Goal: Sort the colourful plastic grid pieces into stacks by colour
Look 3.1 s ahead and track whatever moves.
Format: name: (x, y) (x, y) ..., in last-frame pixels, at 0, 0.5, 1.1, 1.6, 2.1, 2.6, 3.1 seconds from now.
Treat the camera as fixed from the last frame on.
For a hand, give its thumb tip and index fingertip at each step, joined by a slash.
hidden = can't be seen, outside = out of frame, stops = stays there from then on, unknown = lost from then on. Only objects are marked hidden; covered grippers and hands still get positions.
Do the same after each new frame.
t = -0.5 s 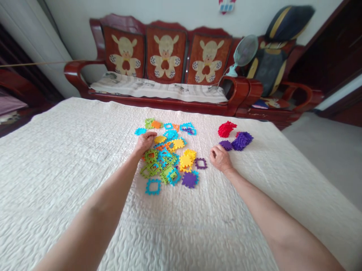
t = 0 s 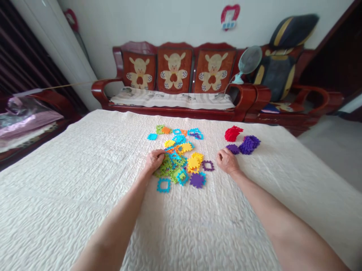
purple triangle frame piece: hidden hidden (171, 147) (181, 143) (191, 154) stops
left hand: (163, 156)/(168, 154) (166, 148)/(167, 149) (170, 151)/(168, 150) (178, 146)/(177, 147) (165, 144)/(165, 145) stops
right hand: (219, 155)/(218, 158) (219, 155)/(218, 158) (220, 155)/(218, 158) (219, 155)/(218, 158) (220, 156)/(219, 158) (220, 157)/(219, 158) (229, 153)/(228, 150)

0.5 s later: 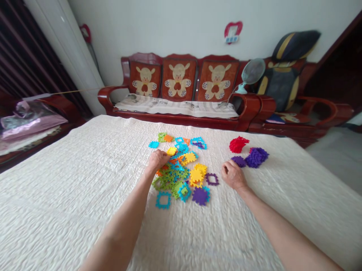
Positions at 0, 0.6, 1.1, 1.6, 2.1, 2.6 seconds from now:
purple triangle frame piece: hidden (173, 156) (184, 152) (194, 164) stops
left hand: (168, 157)/(168, 158) (171, 160)/(169, 159) (180, 156)/(179, 156) (166, 153)/(166, 154) stops
right hand: (224, 167)/(223, 170) (224, 167)/(223, 170) (224, 167)/(223, 170) (225, 168)/(223, 170) (225, 169)/(223, 171) (235, 165)/(233, 163)

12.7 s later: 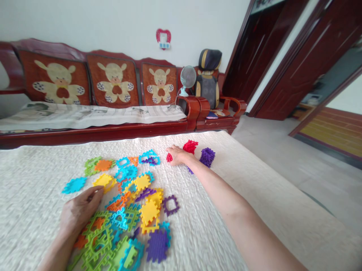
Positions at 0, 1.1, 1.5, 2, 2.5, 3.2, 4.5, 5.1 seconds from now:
left hand: (101, 191)/(101, 190) (100, 191)/(102, 189) (101, 191)/(104, 189) (102, 190)/(104, 189) (102, 190)/(105, 189) (101, 190)/(104, 189) (90, 245)/(96, 224) (91, 244)/(97, 224)
right hand: (172, 165)/(168, 156) (169, 162)/(159, 158) (160, 171)/(153, 165) (175, 163)/(173, 155) (167, 161)/(167, 152) (166, 159)/(165, 151) (170, 211)/(163, 199) (169, 210)/(162, 204)

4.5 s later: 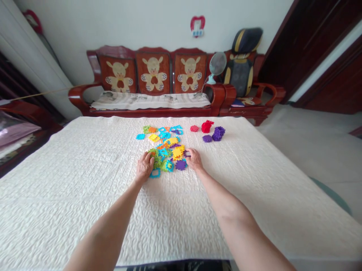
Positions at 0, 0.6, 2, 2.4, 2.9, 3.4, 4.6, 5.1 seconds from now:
left hand: (152, 158)/(153, 153) (153, 157)/(153, 153) (153, 157)/(154, 153) (153, 158)/(154, 153) (154, 158)/(154, 154) (154, 158)/(154, 153) (151, 146)/(152, 144) (148, 148)/(151, 147)
right hand: (189, 158)/(185, 151) (188, 157)/(184, 154) (187, 156)/(185, 155) (187, 157)/(185, 155) (188, 157)/(185, 156) (188, 156)/(185, 156) (189, 155)/(187, 150) (185, 149)/(182, 146)

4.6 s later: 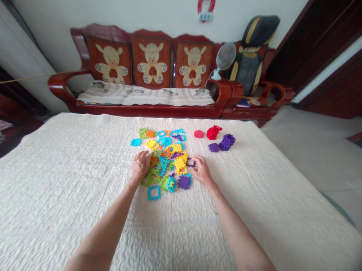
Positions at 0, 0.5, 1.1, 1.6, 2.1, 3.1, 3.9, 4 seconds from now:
purple triangle frame piece: (176, 155) (176, 155) (195, 157) (201, 159) stops
solid purple square piece: (184, 181) (184, 181) (184, 181) (184, 181) (185, 183) (213, 148) stops
left hand: (148, 156)/(149, 153) (145, 158)/(148, 156) (145, 158)/(148, 156) (145, 158)/(147, 157) (145, 159)/(148, 157) (145, 159)/(147, 156) (141, 150)/(143, 149) (141, 150)/(143, 149)
right hand: (193, 167)/(190, 161) (189, 162)/(185, 157) (201, 159)/(198, 157) (206, 161)/(203, 160) (184, 190)/(183, 177) (212, 152)/(211, 146) (214, 151)/(212, 143) (213, 151)/(212, 143)

